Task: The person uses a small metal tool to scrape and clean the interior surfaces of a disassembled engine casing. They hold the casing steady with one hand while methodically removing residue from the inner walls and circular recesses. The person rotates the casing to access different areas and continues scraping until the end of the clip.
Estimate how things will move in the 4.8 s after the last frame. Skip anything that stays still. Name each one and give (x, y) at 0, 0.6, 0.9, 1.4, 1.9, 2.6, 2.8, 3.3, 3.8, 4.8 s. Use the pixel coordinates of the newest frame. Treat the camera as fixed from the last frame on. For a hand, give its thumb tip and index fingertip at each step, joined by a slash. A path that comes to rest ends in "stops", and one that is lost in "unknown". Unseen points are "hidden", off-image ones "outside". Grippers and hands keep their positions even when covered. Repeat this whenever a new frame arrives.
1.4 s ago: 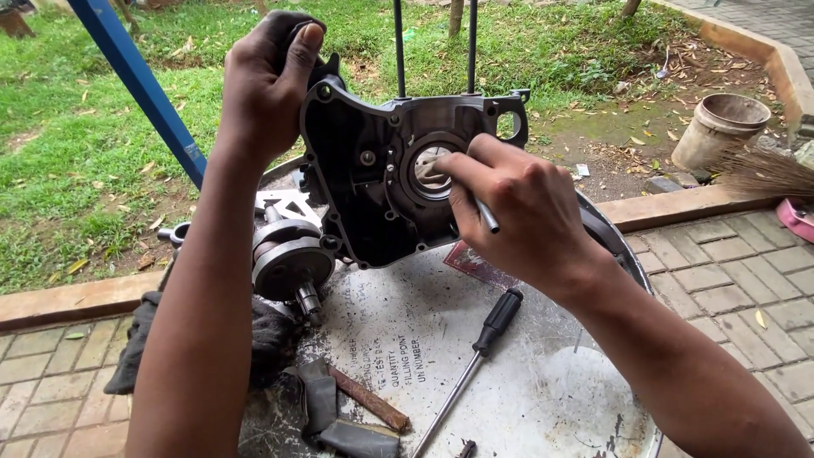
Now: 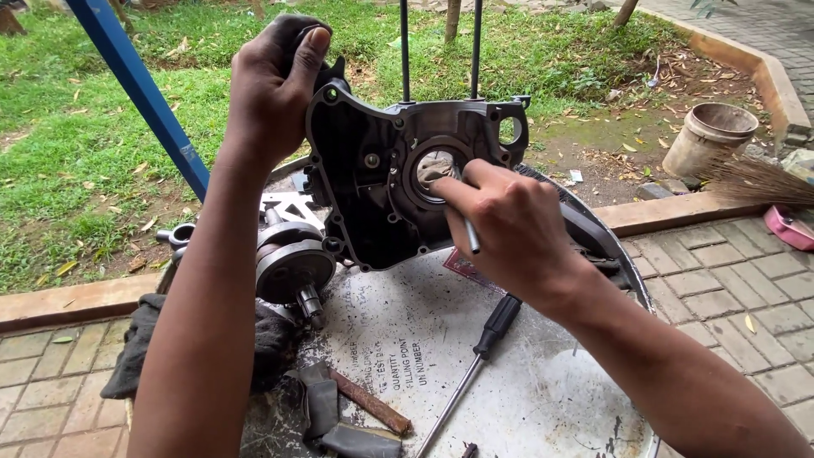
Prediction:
thin metal scraping tool: (468, 229) (474, 238) (464, 251) (457, 269) (459, 283) (474, 237) (463, 222) (469, 240) (471, 237) (482, 206)
right hand: (454, 204)/(444, 199) (444, 211)/(454, 221) (449, 219)/(433, 224) (437, 232)/(421, 233) (429, 263)/(413, 253) (450, 227)/(443, 213) (447, 211)/(436, 201) (421, 217)/(423, 208) (417, 221)/(431, 210) (468, 180)/(456, 185)

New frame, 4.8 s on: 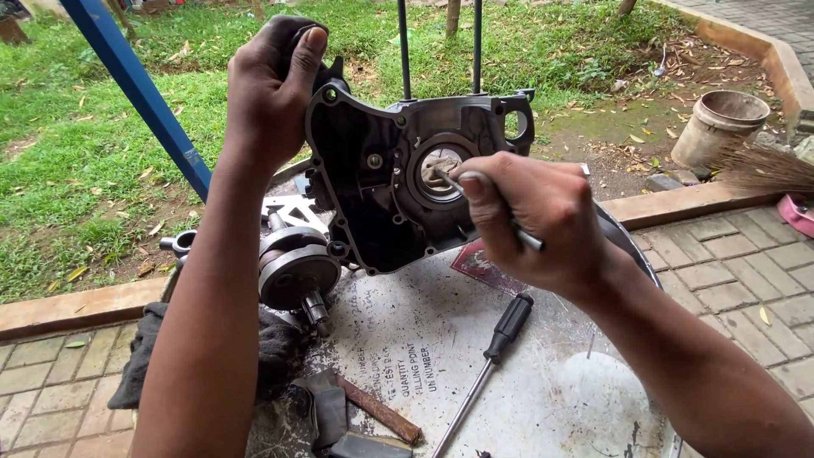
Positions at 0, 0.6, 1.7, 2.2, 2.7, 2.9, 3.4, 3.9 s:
thin metal scraping tool: (488, 207) (479, 202) (486, 194) (488, 197) (481, 192) (484, 187) (476, 208) (486, 211)
right hand: (474, 181)/(461, 186) (475, 185)/(435, 181) (476, 192)/(486, 213) (473, 182)/(461, 198) (478, 181)/(444, 188) (483, 168)/(447, 169) (466, 190)/(430, 191) (475, 211)/(488, 225)

